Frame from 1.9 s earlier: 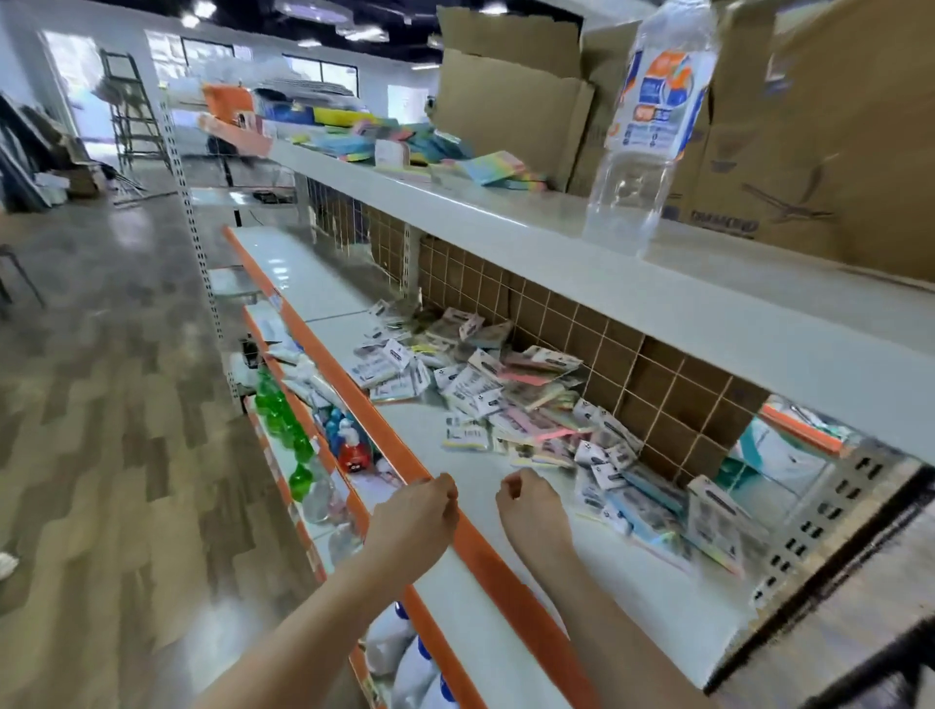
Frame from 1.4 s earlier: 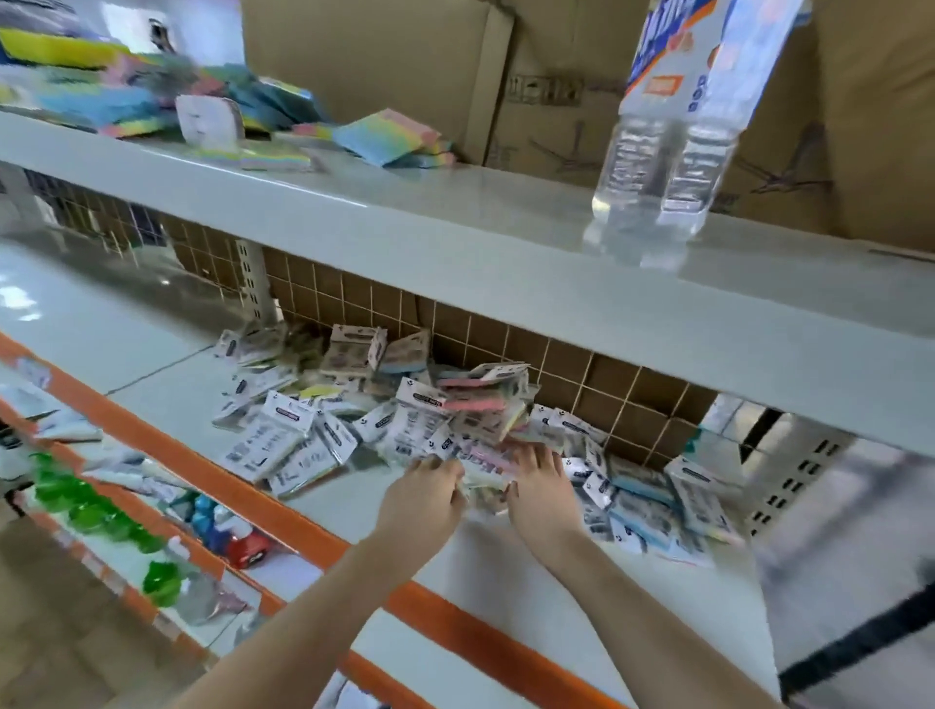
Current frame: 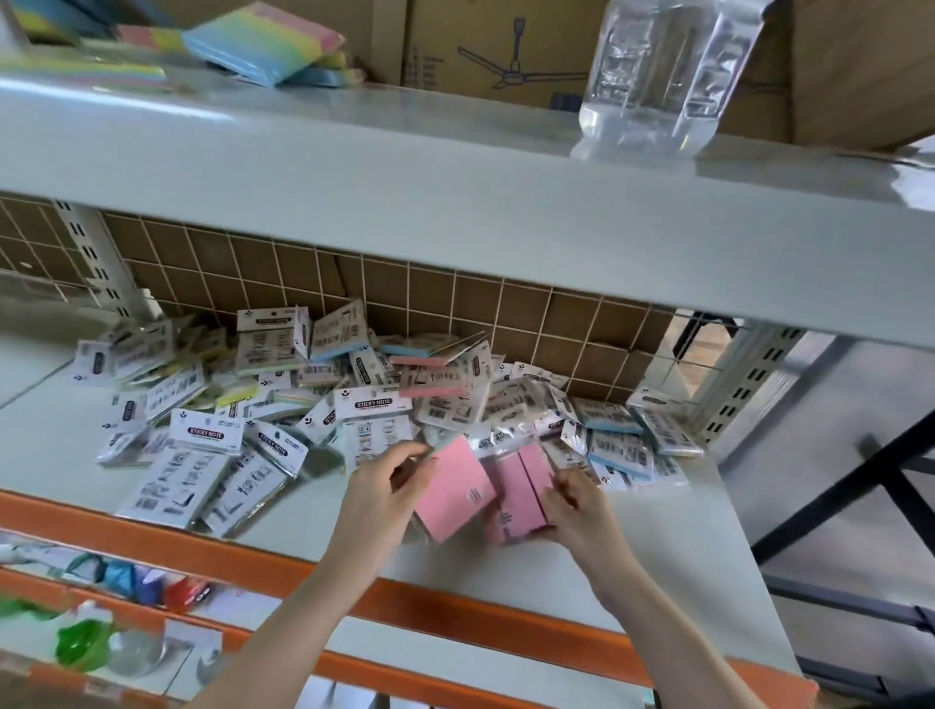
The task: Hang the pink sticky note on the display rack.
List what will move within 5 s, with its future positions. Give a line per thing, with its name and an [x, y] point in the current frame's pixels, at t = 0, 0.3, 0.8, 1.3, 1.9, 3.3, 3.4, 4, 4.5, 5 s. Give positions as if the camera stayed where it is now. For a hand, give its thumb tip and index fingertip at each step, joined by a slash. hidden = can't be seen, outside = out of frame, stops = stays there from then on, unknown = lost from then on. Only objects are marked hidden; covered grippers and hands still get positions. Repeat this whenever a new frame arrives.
plain pink sticky note pack: [450, 487] [474, 509] [482, 528] [547, 518] [784, 549] hidden hidden hidden hidden hidden
pink strip sticky note pack: [519, 479] [546, 491] [565, 515] [675, 526] [834, 661] outside outside outside outside outside
left hand: [441, 457]/[436, 454] [473, 504]/[477, 460] [475, 509]/[458, 497] [552, 485]/[562, 474] [806, 563]/[845, 565] outside outside unknown
right hand: [544, 494]/[541, 497] [565, 519]/[572, 504] [568, 516]/[564, 496] [690, 494]/[682, 476] [828, 608]/[876, 598] outside outside unknown

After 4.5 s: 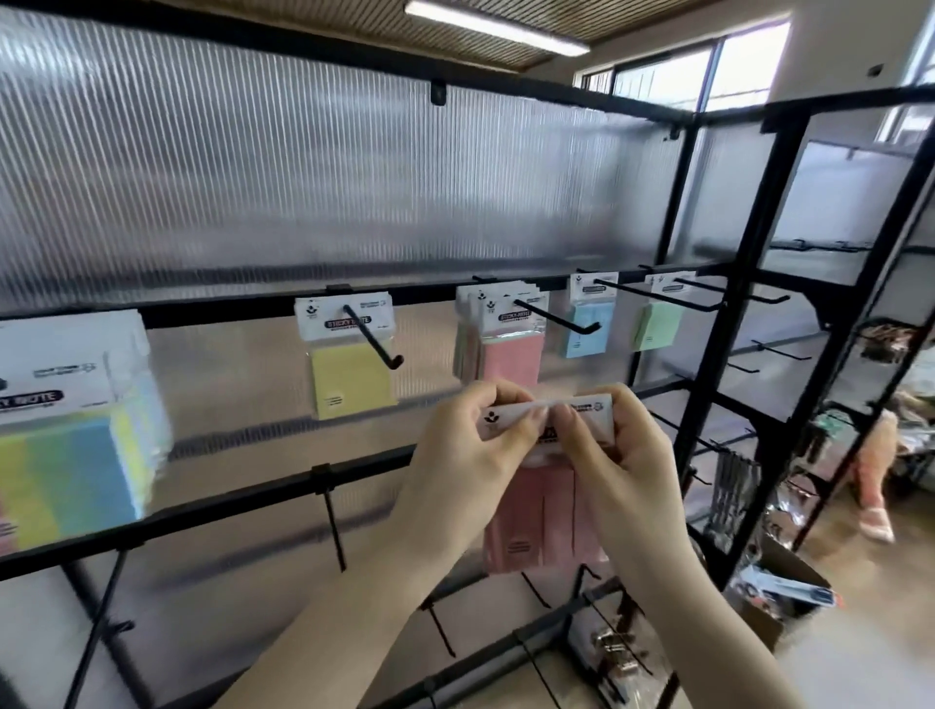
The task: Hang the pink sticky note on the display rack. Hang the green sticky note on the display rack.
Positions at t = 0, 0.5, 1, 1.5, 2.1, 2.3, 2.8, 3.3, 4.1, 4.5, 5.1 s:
pink strip sticky note pack: [544, 487] [586, 371] [565, 353] [525, 344] [516, 348] stops
left hand: [553, 404]/[552, 415] [598, 312]/[596, 312] [558, 312]/[532, 303] [501, 321]/[462, 313] [474, 372]/[455, 383] [447, 433]/[442, 438] [285, 571]/[290, 565] outside unknown
right hand: [553, 408]/[554, 421] [614, 311]/[618, 332] [580, 315]/[582, 310] [526, 332]/[536, 311] [509, 400]/[514, 378] [507, 436]/[503, 437] [347, 538]/[336, 550] outside unknown

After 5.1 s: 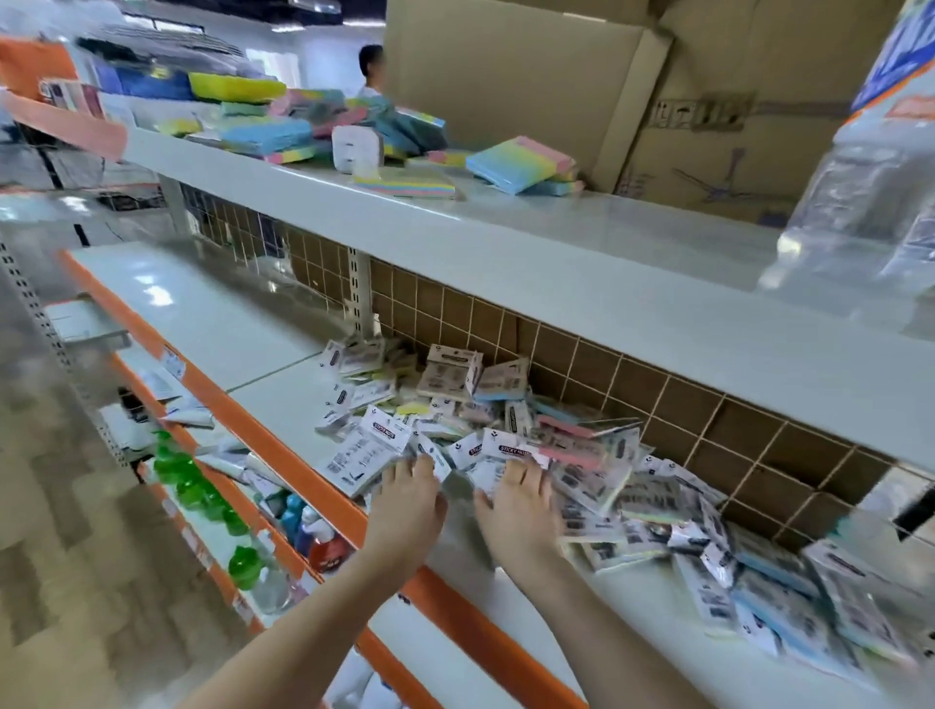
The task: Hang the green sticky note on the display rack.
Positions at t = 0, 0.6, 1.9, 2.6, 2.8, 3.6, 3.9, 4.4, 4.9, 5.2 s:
plain pink sticky note pack: [419, 460] [428, 463] [477, 449] outside outside hidden hidden hidden hidden hidden
green sticky note pack: [505, 460] [513, 477] [629, 557] outside outside hidden hidden hidden hidden hidden
left hand: [440, 484]/[427, 454] [424, 523]/[419, 480] [472, 424]/[475, 440] [831, 660]/[835, 698] outside unknown
right hand: [480, 481]/[514, 459] [473, 528]/[501, 492] [648, 533]/[644, 549] outside outside unknown

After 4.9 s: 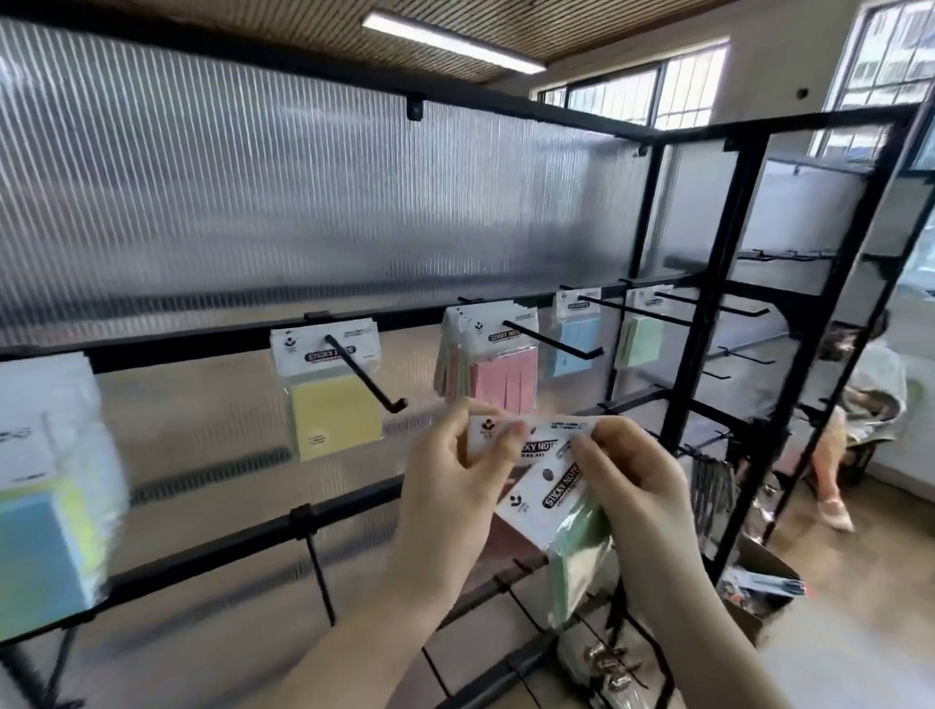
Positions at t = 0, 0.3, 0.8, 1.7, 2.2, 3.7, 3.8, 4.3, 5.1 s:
plain pink sticky note pack: [519, 482] [592, 400] [588, 399] [509, 373] [519, 375] stops
green sticky note pack: [568, 526] [638, 443] [625, 417] [550, 413] [586, 422] [745, 344] [728, 344] [648, 332] [655, 331]
left hand: [539, 422]/[525, 428] [613, 351]/[599, 351] [615, 334]/[618, 337] [490, 358]/[467, 365] [547, 402]/[544, 439] [747, 306]/[723, 333] [731, 312]/[710, 326] [645, 341]/[628, 341] [591, 435]/[596, 442]
right hand: [570, 438]/[568, 451] [652, 363]/[650, 353] [621, 349]/[629, 338] [542, 346]/[560, 356] [603, 363]/[607, 358] [759, 308]/[748, 320] [740, 309]/[733, 312] [664, 327]/[669, 319] [578, 417]/[573, 421]

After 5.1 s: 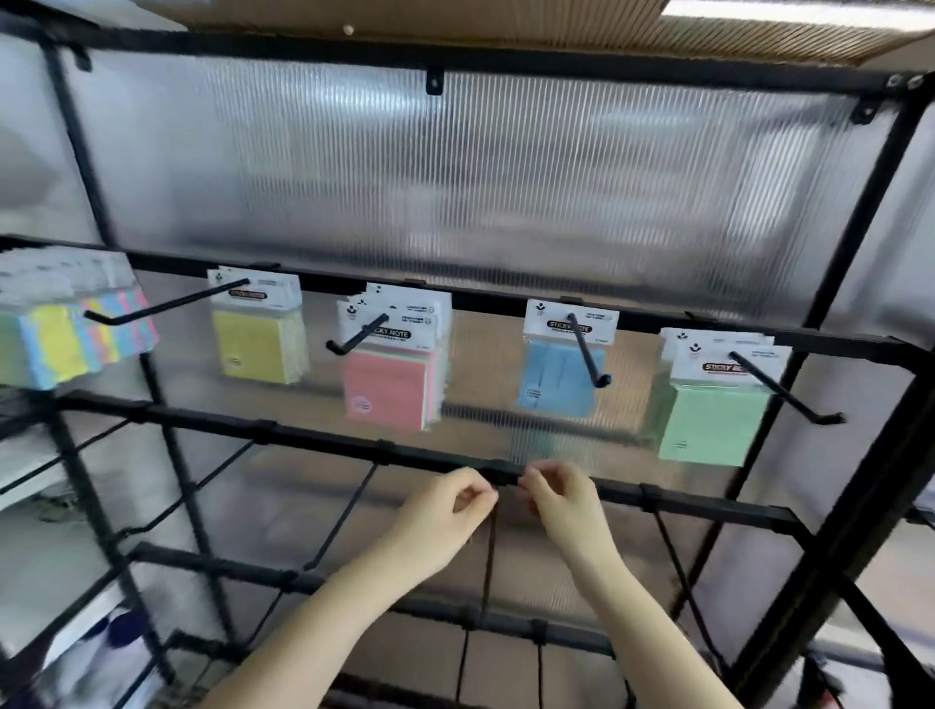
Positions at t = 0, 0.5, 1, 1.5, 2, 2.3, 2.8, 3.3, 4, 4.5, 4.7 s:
left hand: [493, 490]/[498, 503] [131, 496]/[137, 504] outside outside outside outside outside outside outside outside outside
right hand: [527, 470]/[521, 472] [184, 468]/[202, 473] outside outside outside outside outside outside outside outside outside

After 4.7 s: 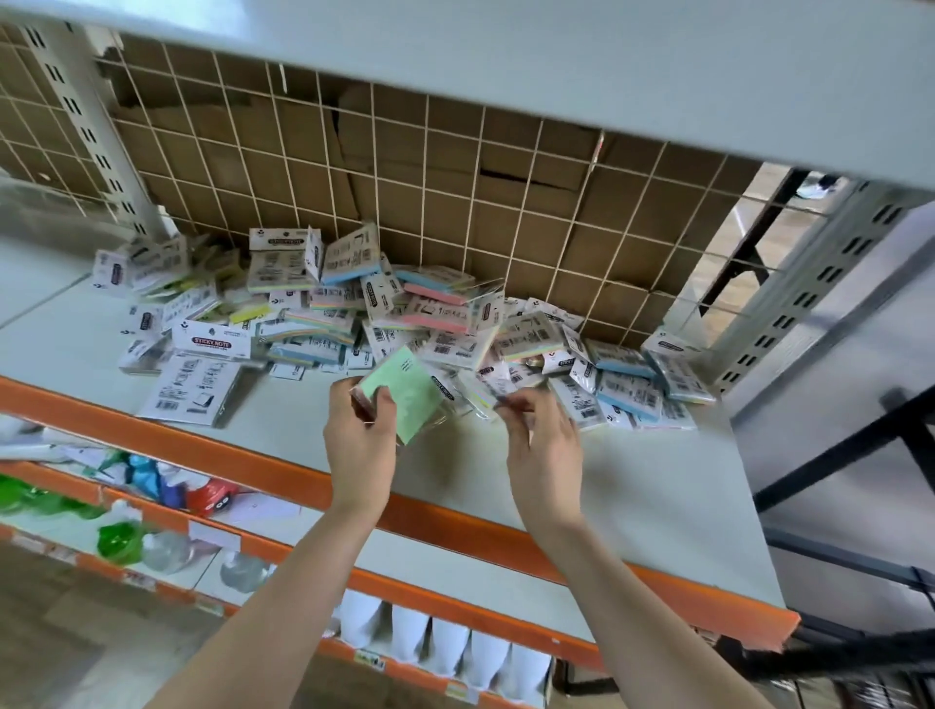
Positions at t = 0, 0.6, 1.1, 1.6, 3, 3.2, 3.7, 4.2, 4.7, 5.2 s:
green sticky note pack: [402, 395] [454, 417] [437, 401] [535, 425] outside outside outside outside outside outside
yellow sticky note pack: [494, 392] [539, 476] [576, 441] [688, 441] hidden hidden hidden outside outside outside
left hand: [383, 385]/[375, 396] [454, 433]/[424, 395] [445, 432]/[431, 407] [544, 458]/[536, 416] outside unknown
right hand: [504, 403]/[507, 400] [560, 450]/[580, 419] [601, 464]/[608, 431] [705, 465]/[717, 455] unknown

